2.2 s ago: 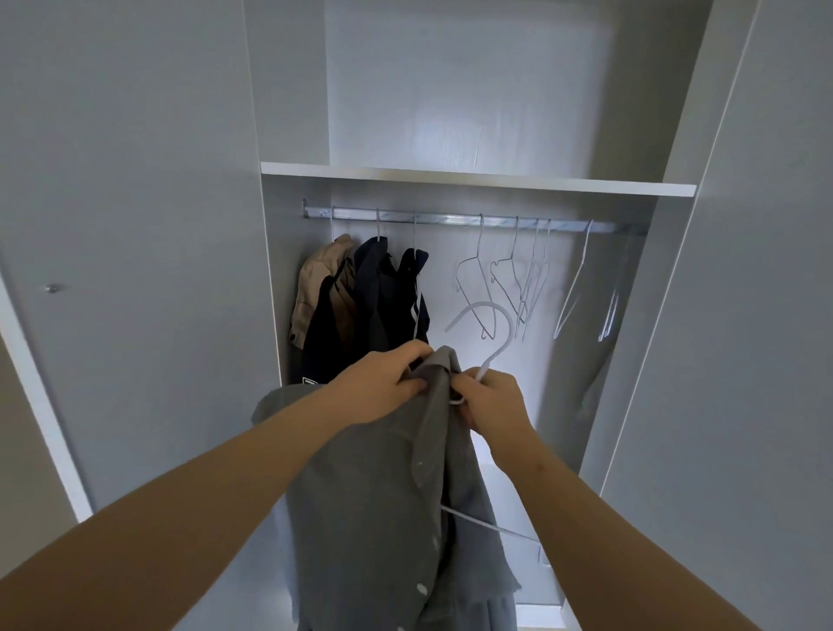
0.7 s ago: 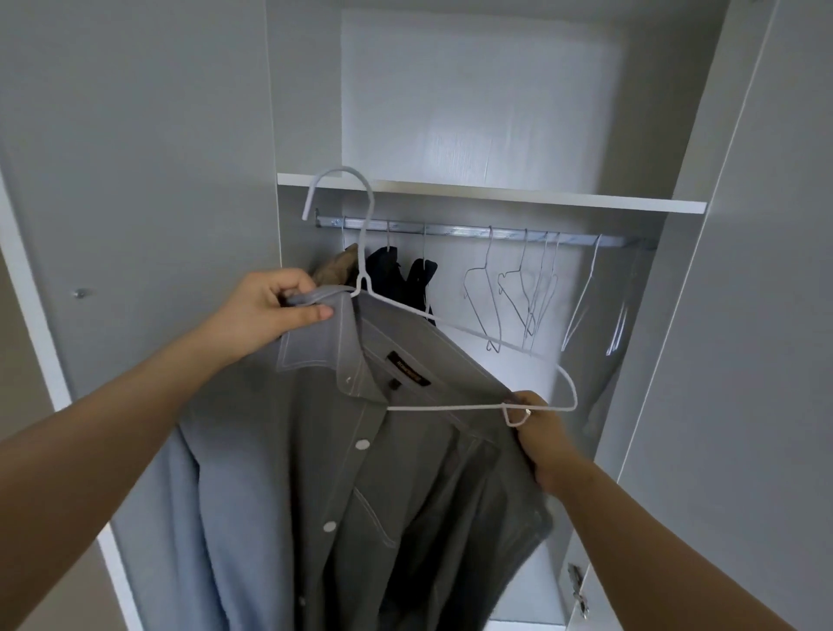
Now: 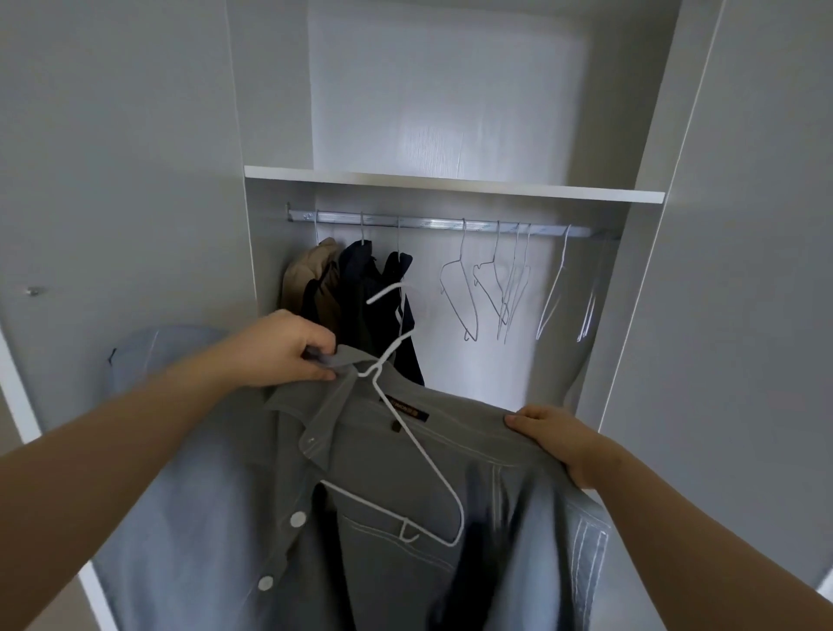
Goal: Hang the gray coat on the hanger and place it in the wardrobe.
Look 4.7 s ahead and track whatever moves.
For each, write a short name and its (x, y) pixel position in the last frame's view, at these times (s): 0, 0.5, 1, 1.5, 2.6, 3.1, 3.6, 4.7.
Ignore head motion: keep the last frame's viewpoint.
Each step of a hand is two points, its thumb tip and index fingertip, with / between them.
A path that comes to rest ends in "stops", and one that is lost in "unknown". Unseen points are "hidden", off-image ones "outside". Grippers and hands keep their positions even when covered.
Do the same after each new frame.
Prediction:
gray coat: (351, 501) (369, 488) (390, 504) (428, 506) (478, 529) (489, 470) (470, 408) (431, 397)
white wire hanger: (374, 380) (388, 334) (436, 373) (452, 373) (528, 381) (484, 334) (443, 265) (424, 242)
left hand: (334, 372)/(309, 359) (348, 347)/(332, 350) (378, 350)/(347, 369) (436, 408)/(450, 417) (460, 361)/(459, 368) (426, 325)/(432, 325) (413, 296)/(417, 293) (407, 288)/(410, 285)
right hand: (502, 417)/(501, 433) (489, 340)/(482, 332) (480, 361)/(485, 400) (502, 367)/(509, 406) (568, 400)/(571, 430) (516, 366)/(514, 382) (463, 304)/(457, 310) (426, 288)/(423, 291)

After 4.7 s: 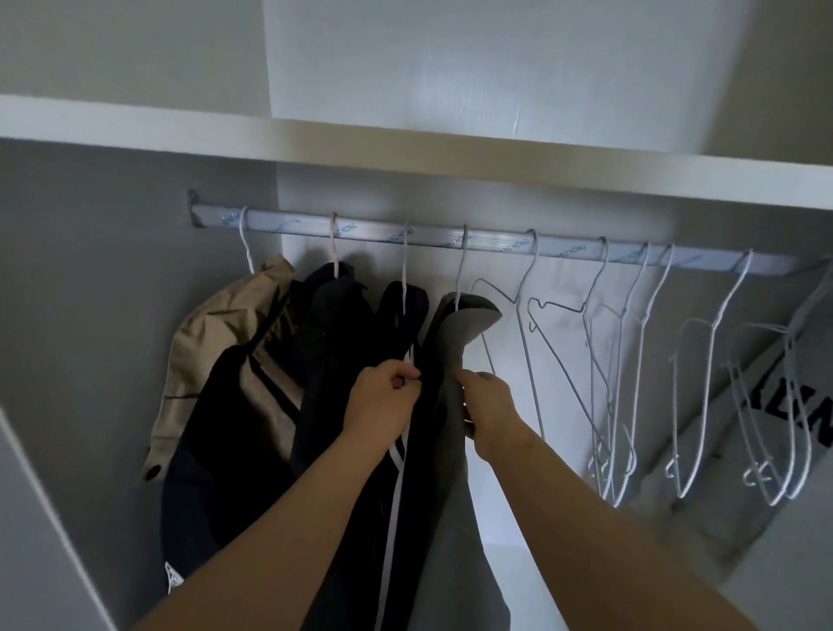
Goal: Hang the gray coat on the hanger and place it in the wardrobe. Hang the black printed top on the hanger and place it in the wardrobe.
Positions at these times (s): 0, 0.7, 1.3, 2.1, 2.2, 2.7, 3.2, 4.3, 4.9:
white wire hanger: (457, 306) (452, 352) hidden hidden hidden hidden hidden hidden hidden
left hand: (414, 376)/(420, 370) outside unknown
right hand: (454, 374)/(448, 383) outside unknown

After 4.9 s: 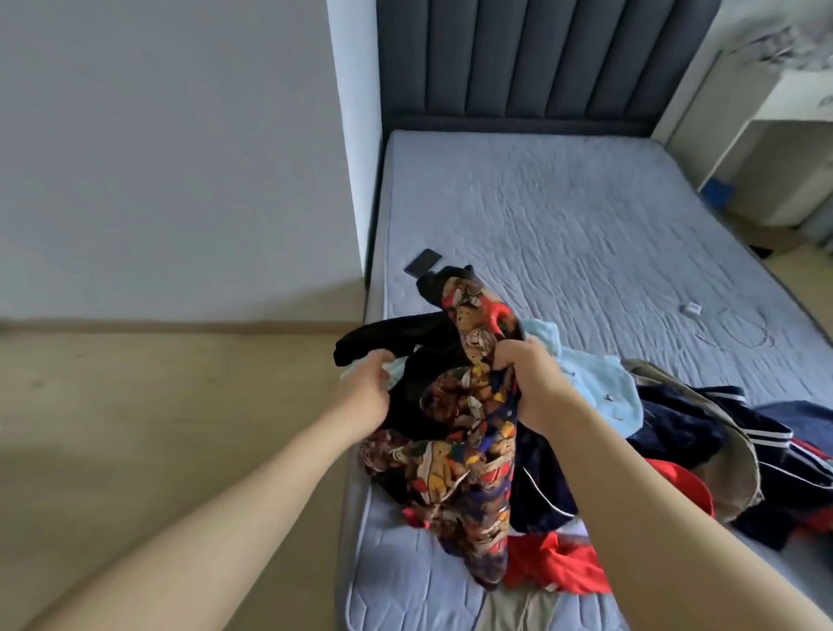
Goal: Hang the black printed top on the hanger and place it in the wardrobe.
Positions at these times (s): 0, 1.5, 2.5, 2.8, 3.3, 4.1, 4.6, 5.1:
black top with printed sleeve: (449, 416) (369, 318) (72, 464) outside outside outside outside outside
left hand: (377, 386)/(392, 355) (268, 267)/(280, 264) outside unknown
right hand: (491, 368)/(479, 356) (359, 98)/(377, 71) outside outside outside outside unknown

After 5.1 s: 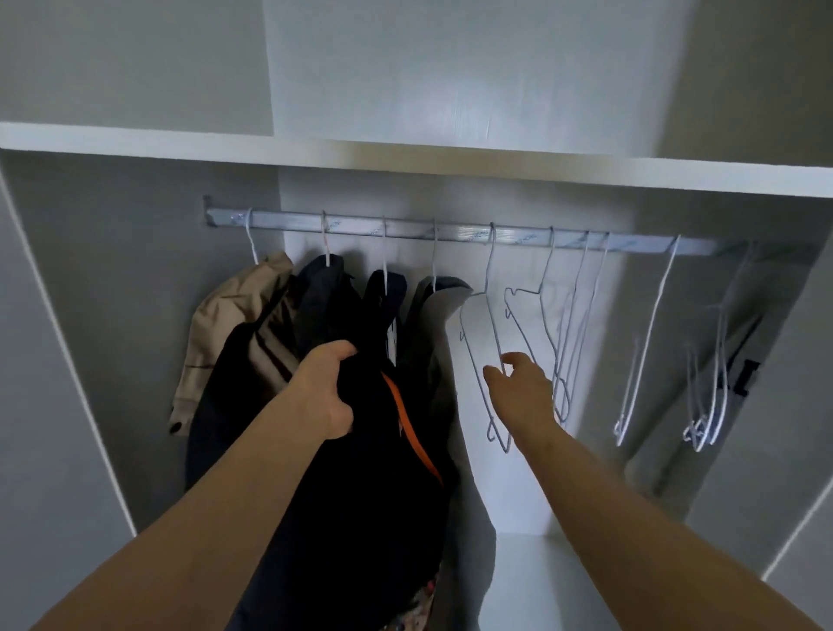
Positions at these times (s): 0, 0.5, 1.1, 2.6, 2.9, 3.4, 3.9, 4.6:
black top with printed sleeve: (358, 507) (395, 460) (329, 608) hidden hidden hidden hidden hidden
white wire hanger: (483, 332) (485, 306) (500, 394) hidden hidden hidden hidden hidden
left hand: (365, 352)/(378, 361) (392, 341)/(401, 349) (390, 418)/(405, 410) unknown
right hand: (490, 361)/(504, 349) (494, 349)/(482, 351) (528, 507)/(530, 545) unknown

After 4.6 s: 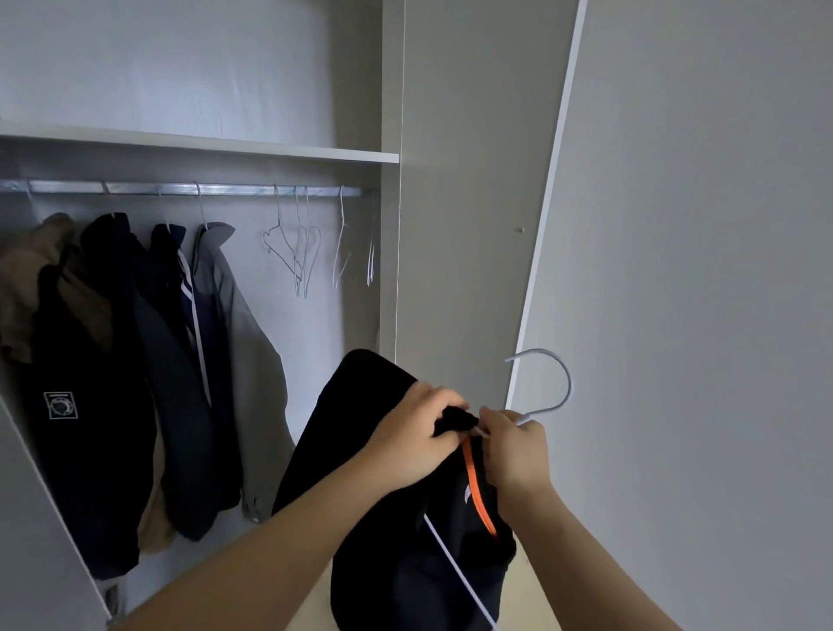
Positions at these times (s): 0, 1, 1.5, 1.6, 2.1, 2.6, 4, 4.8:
black top with printed sleeve: (397, 514) (376, 525) (353, 507) (356, 500) (351, 500) (341, 496) (349, 505) (363, 521)
white wire hanger: (479, 436) (399, 335) (402, 293) (398, 292) (362, 335) (312, 337) (289, 347) (367, 393)
left hand: (459, 428)/(468, 405) (378, 352)/(385, 365) (367, 305)/(379, 315) (359, 305)/(371, 314) (322, 336)/(321, 338) (275, 337)/(265, 345) (282, 352)/(273, 365) (357, 396)/(336, 414)
right hand: (481, 419)/(493, 441) (426, 406)/(410, 376) (394, 463)/(386, 468) (398, 472)/(397, 477) (462, 456)/(469, 441) (485, 439)/(491, 442) (496, 419)/(500, 370) (461, 432)/(439, 419)

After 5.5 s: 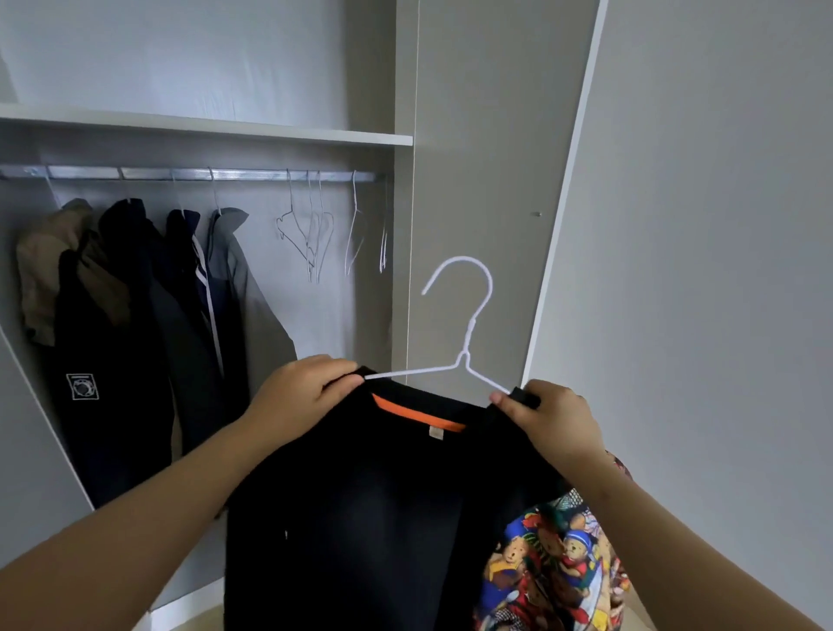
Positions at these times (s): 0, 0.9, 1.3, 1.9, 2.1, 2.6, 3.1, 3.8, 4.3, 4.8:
gray coat: (254, 312) (254, 312) (254, 312) (254, 312) (254, 312) (254, 312) (207, 233) (218, 226) (210, 240) (199, 251)
black top with printed sleeve: (397, 514) (337, 500) (354, 516) (419, 456) (401, 418) (311, 330) (279, 298) (268, 275) (252, 294) (246, 300)
white wire hanger: (462, 368) (368, 337) (386, 350) (415, 351) (382, 325) (295, 260) (261, 228) (241, 200) (236, 204) (236, 207)
left hand: (363, 375)/(364, 370) (328, 342)/(308, 355) (349, 354)/(329, 374) (328, 343)/(333, 349) (309, 323)/(314, 326) (261, 260)/(266, 262) (236, 253)/(244, 251) (236, 249)/(233, 241) (222, 250)/(228, 240) (225, 256)/(224, 248)
right hand: (491, 388)/(526, 416) (535, 401)/(525, 401) (441, 389)/(461, 408) (453, 392)/(467, 406) (416, 367)/(422, 375) (323, 301)/(324, 311) (286, 265)/(289, 267) (259, 229)/(260, 232) (244, 246)/(249, 244) (242, 265)/(249, 264)

